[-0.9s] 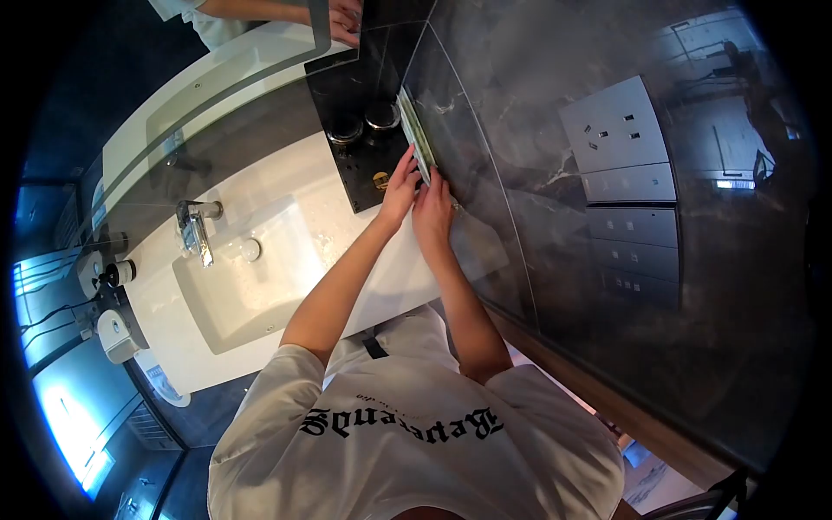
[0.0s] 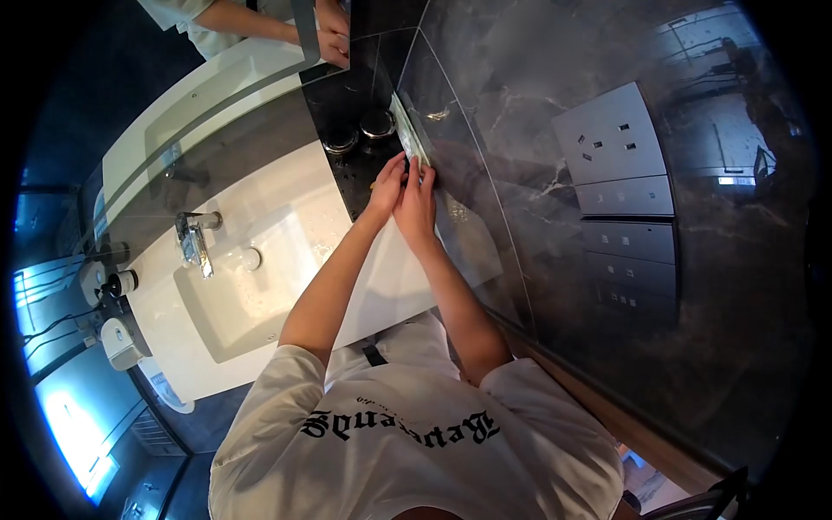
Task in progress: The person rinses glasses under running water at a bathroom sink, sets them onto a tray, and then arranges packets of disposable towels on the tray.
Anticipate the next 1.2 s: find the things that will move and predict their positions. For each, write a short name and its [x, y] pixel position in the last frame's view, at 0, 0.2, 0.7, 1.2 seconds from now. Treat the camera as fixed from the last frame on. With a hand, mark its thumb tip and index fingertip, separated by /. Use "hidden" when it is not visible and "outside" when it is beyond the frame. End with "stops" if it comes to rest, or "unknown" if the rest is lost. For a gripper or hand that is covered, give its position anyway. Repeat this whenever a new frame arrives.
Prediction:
left hand: [402, 165]/[404, 152] [387, 186]/[390, 171] [346, 215]/[331, 197] [354, 216]/[342, 194]
right hand: [397, 190]/[416, 157] [403, 194]/[420, 160] [404, 205]/[419, 172] [400, 211]/[410, 182]

